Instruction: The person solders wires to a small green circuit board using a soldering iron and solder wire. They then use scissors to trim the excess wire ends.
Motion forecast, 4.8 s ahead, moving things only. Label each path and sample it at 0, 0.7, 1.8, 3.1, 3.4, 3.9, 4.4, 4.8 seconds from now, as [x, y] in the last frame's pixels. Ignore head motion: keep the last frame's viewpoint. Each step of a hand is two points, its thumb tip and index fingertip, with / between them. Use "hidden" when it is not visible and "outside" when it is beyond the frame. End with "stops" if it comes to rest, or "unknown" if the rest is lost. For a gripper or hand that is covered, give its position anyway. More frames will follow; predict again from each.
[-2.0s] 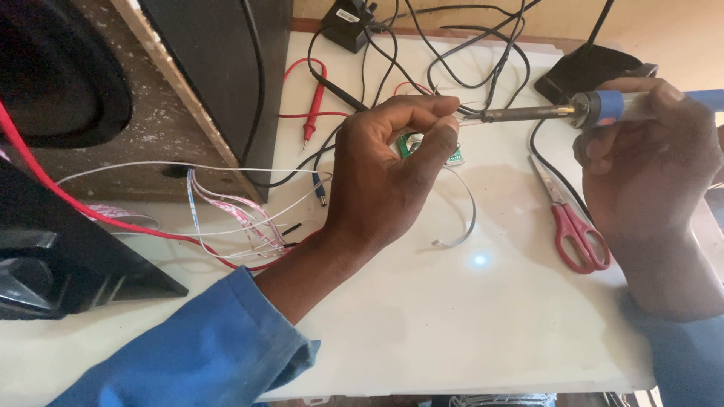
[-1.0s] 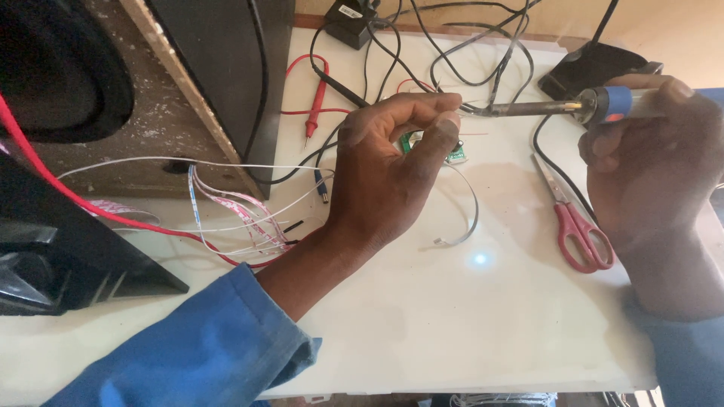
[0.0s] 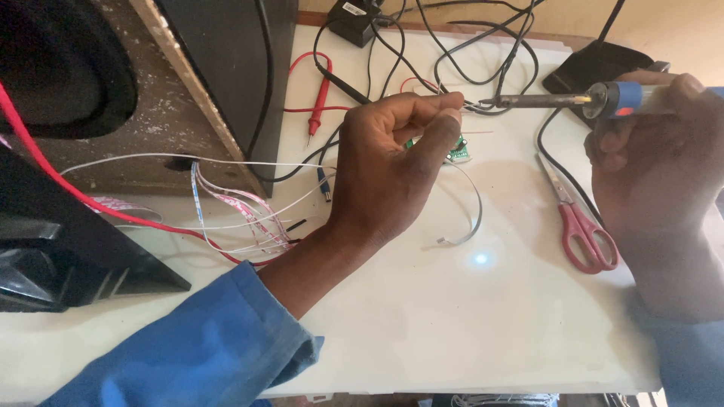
blue soldering iron: [623, 98] [617, 101] [616, 99] [643, 102] [682, 82] [562, 70] [552, 60] [554, 49]
coil of solder wire: hidden hidden [404, 227] [402, 228] [427, 163] hidden hidden hidden
thin red and white wires with white plug: [464, 105] [463, 105] [459, 103] [454, 101] [452, 99] [428, 118] [443, 121] [442, 113]
left hand: [451, 120]/[462, 139] [449, 121]/[461, 140] [449, 118]/[460, 136] [447, 120]/[459, 128] [462, 137]/[459, 152] [472, 164]/[479, 151] [466, 169]/[457, 184] [466, 167]/[458, 179]
right hand: [678, 78]/[627, 85] [670, 84]/[629, 85] [672, 80]/[623, 89] [701, 78]/[644, 105] [718, 94]/[699, 70] [498, 159]/[566, 94] [493, 120]/[555, 76] [499, 112]/[556, 66]

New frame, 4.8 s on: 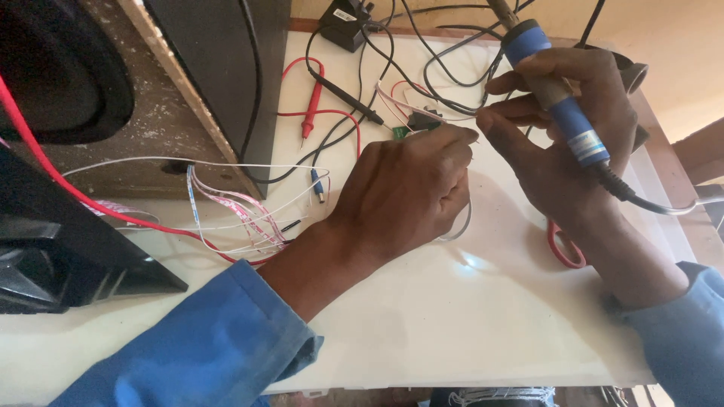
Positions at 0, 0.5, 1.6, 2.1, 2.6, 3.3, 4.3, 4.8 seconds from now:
blue soldering iron: [531, 51] [544, 40] [546, 52] [535, 62] [536, 63] [543, 59] [592, 57] [664, 93]
coil of solder wire: hidden hidden [458, 169] [412, 223] [418, 220] [415, 222] [413, 214] [414, 162]
thin red and white wires with white plug: [428, 113] [423, 103] [473, 123] [465, 127] [466, 123] [466, 119] stops
left hand: [452, 165]/[444, 176] [448, 173]/[466, 149] [465, 127]/[464, 142] [452, 106]/[463, 129] [459, 111]/[469, 137] [458, 126]/[470, 135] [454, 118]/[467, 123] [463, 142]/[463, 157]
right hand: [482, 111]/[532, 67] [499, 121]/[548, 60] [490, 112]/[554, 73] [473, 117]/[540, 87] [471, 118]/[535, 91] [480, 117]/[541, 87] [581, 111]/[617, 76] [623, 120]/[669, 67]

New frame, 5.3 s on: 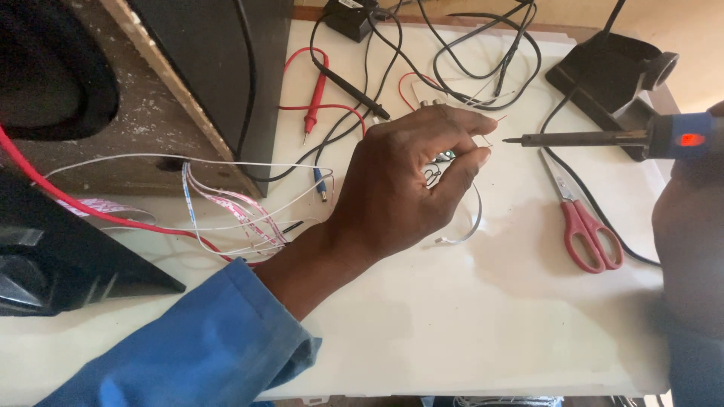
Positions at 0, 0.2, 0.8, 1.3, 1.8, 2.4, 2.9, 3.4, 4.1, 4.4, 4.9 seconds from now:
blue soldering iron: [679, 122] [672, 135] [657, 142] [659, 142] [667, 140] [663, 141] stops
coil of solder wire: [432, 173] [435, 174] [439, 181] [438, 181] [440, 182] [440, 183] [442, 185] [489, 155] stops
left hand: [484, 150]/[480, 156] [482, 152]/[480, 154] [480, 160]/[475, 175] [480, 161]/[475, 176] [485, 163]/[483, 171] [480, 162]/[488, 161] [483, 163]/[475, 177] [481, 163]/[490, 154] [480, 163]/[493, 154] [479, 164]/[492, 161] [484, 167]/[495, 155]

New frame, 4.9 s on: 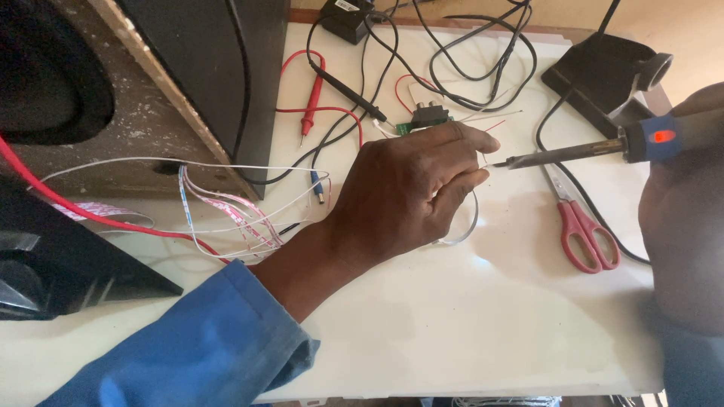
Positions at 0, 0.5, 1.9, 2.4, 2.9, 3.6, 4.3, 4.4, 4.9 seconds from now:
coil of solder wire: [484, 161] [484, 161] [487, 159] [486, 160] [491, 160] [496, 169] [505, 165] stops
left hand: [479, 168]/[490, 156] [478, 169]/[490, 155] [479, 168]/[493, 152] [478, 169]/[491, 158] [481, 169]/[488, 170] [483, 173]/[479, 189] [489, 174]/[487, 184] [488, 175]/[487, 184] [489, 182]/[501, 173]
right hand: [662, 95]/[676, 123] [697, 138]/[683, 125] [667, 108]/[668, 116] [678, 115]/[678, 140] outside/[697, 123] outside/[666, 123] outside outside/[713, 129] outside

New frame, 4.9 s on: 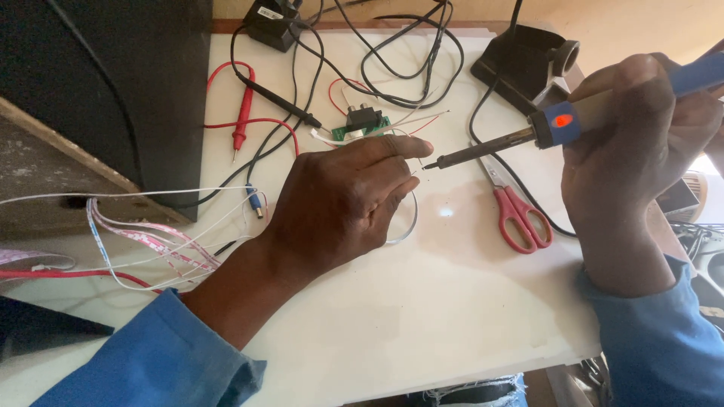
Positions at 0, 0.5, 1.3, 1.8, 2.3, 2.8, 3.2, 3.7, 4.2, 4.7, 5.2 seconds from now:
blue soldering iron: [559, 123] [559, 123] [584, 121] [599, 116] [627, 102] [513, 56] [497, 71] [493, 72] [480, 82] stops
coil of solder wire: [420, 164] [421, 166] [415, 155] [358, 183] [419, 175] [420, 178] [421, 182] [423, 186] [375, 266] [380, 263] [381, 253]
thin red and white wires with white plug: [402, 123] [397, 126] [396, 117] [394, 113] [401, 135] [393, 155] [393, 155] [420, 157] [427, 147] [428, 155] [430, 147]
left hand: [409, 178]/[417, 169] [408, 181]/[408, 190] [406, 170]/[409, 168] [404, 166]/[404, 167] [411, 183]/[409, 191] [420, 204]/[414, 211] [414, 209]/[415, 216] [399, 150]/[395, 160] [409, 150]/[423, 163] [413, 146]/[406, 166] [410, 147]/[413, 164]
right hand: [633, 63]/[617, 100] [632, 67]/[616, 110] [648, 76]/[620, 102] [658, 77]/[628, 107] [668, 89]/[654, 83] [485, 135]/[526, 90] [462, 146]/[506, 99] [460, 146]/[504, 99] [446, 151]/[487, 109] [436, 159]/[479, 115] [435, 155]/[478, 112]

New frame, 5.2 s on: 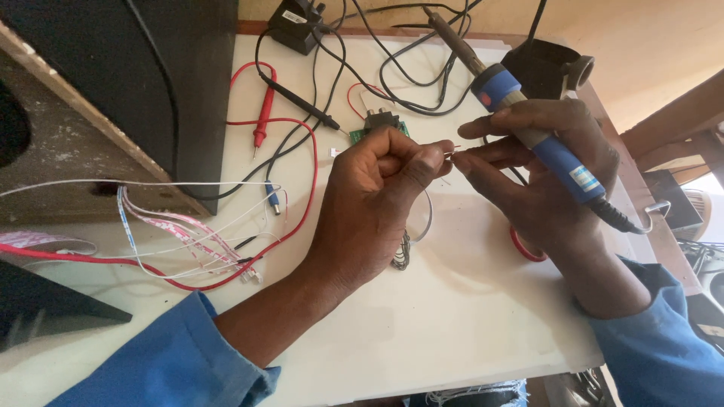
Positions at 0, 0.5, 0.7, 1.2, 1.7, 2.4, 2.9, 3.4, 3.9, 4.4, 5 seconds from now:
blue soldering iron: [500, 90] [513, 86] [533, 76] [639, 144] [601, 149] stops
coil of solder wire: [402, 252] [403, 256] [403, 258] [401, 193] [408, 197] [409, 199] stops
thin red and white wires with white plug: [451, 153] [453, 153] [451, 153] [380, 140] [391, 140] stops
left hand: [437, 151]/[436, 168] [444, 165]/[441, 175] [444, 166]/[438, 177] [444, 172]/[434, 189] [445, 185]/[429, 197] [442, 187]/[428, 200] stops
right hand: [455, 161]/[501, 121] [469, 155]/[512, 116] [519, 132]/[556, 92] [682, 124]/[663, 139] [600, 125]/[624, 131] [634, 121]/[620, 132] [611, 128]/[616, 127] [629, 122]/[621, 129] [611, 126]/[613, 129] [604, 125]/[615, 130] [614, 119]/[621, 125]

